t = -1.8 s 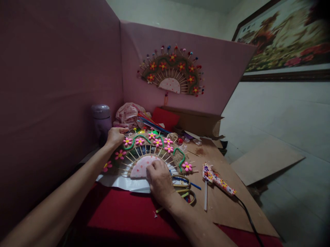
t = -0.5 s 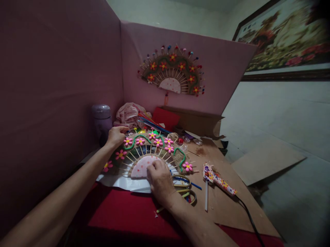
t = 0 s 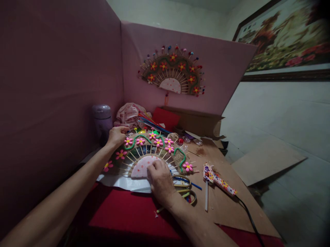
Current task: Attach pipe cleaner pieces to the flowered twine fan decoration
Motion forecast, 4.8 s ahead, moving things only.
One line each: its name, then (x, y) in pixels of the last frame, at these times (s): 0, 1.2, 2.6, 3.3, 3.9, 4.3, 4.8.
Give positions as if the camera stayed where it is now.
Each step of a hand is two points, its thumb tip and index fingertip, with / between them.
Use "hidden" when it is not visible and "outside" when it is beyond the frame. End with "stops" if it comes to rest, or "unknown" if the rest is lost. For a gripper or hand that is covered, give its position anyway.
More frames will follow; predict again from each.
twine fan with pink flowers: (147, 155) (147, 155) (153, 152) stops
left hand: (123, 136)/(128, 129) (124, 136)/(129, 128) (128, 133)/(133, 126) (132, 125)/(135, 120) (127, 132)/(132, 127) stops

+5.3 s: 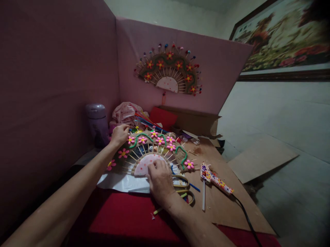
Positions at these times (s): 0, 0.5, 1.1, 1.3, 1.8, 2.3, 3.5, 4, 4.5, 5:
left hand: (128, 128)/(131, 127) (129, 128)/(131, 129) (130, 130)/(131, 131) (130, 130)/(131, 131) (129, 127)/(129, 128) (139, 126)/(142, 130) (186, 203)/(180, 203) (165, 176)/(172, 173) (161, 173)/(164, 165) (161, 171)/(165, 164)
right hand: (148, 175)/(149, 170) (148, 175)/(149, 171) (148, 175)/(149, 171) (148, 175)/(150, 171) (149, 175)/(150, 171) (150, 174)/(149, 169) (150, 166)/(149, 155) (145, 147)/(144, 148) (132, 132)/(134, 132) (137, 134)/(136, 134)

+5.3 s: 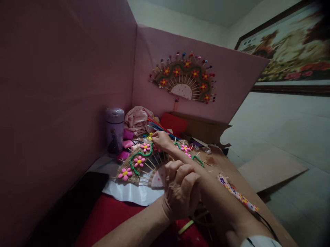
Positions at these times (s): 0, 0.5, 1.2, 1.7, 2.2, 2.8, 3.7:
left hand: (196, 184)/(202, 178) (197, 185)/(202, 178) (196, 181)/(201, 175) (187, 170)/(192, 166) (176, 158)/(181, 151) (174, 155)/(175, 159) (184, 170)/(191, 169)
right hand: (154, 138)/(151, 139) (151, 139)/(148, 142) (156, 142)/(154, 142) (169, 146)/(168, 147) (178, 154)/(180, 157) (171, 145)/(174, 148) (146, 139)/(147, 141)

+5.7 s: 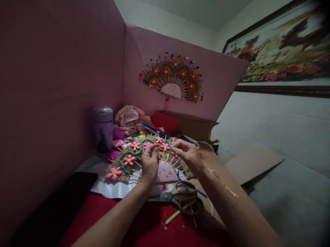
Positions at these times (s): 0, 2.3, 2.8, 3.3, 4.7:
left hand: (159, 146)/(159, 146) (130, 130)/(133, 124) (131, 136)/(134, 133) (131, 137)/(133, 134) (157, 144)/(160, 139)
right hand: (172, 147)/(172, 151) (185, 161)/(183, 165) stops

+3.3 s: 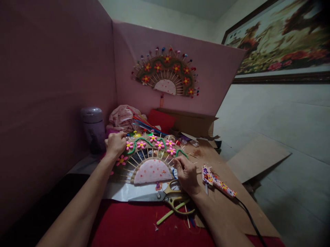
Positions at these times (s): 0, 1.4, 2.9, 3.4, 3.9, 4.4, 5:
yellow-green pipe cleaner: (172, 212) (172, 212) (172, 212) (172, 212) (172, 212) (172, 212) (162, 218)
left hand: (124, 137)/(127, 134) (148, 143)/(152, 138) (160, 156)/(159, 162) (159, 152)/(157, 161) (163, 156)/(161, 161) (168, 164)/(172, 160) (160, 158)/(164, 154)
right hand: (175, 160)/(174, 165) (176, 160)/(174, 163) (188, 160)/(182, 164) (174, 163)/(176, 167) (176, 165)/(176, 166) (176, 160)/(175, 159) (170, 219)/(170, 222)

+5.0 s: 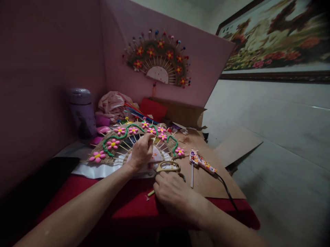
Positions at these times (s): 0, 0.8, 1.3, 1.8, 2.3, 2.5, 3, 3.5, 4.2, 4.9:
yellow-green pipe cleaner: (153, 193) (165, 146) (173, 136) (182, 133) (163, 153) (158, 157) stops
blue pipe cleaner: hidden (179, 201) (191, 206) (180, 159) (152, 161) (148, 161) stops
left hand: (152, 141)/(156, 138) (159, 148)/(163, 149) (185, 200)/(180, 195) (170, 161)/(171, 164) (153, 146)/(152, 147) (147, 135)/(147, 138) (138, 107)/(139, 107) (136, 104)/(135, 101) (133, 102)/(133, 101) (130, 102)/(129, 104)
right hand: (160, 192)/(160, 194) (166, 137)/(166, 140) (176, 131)/(175, 134) (184, 129)/(184, 131) (165, 138)/(165, 145) (163, 141)/(164, 149) (158, 147)/(159, 152) stops

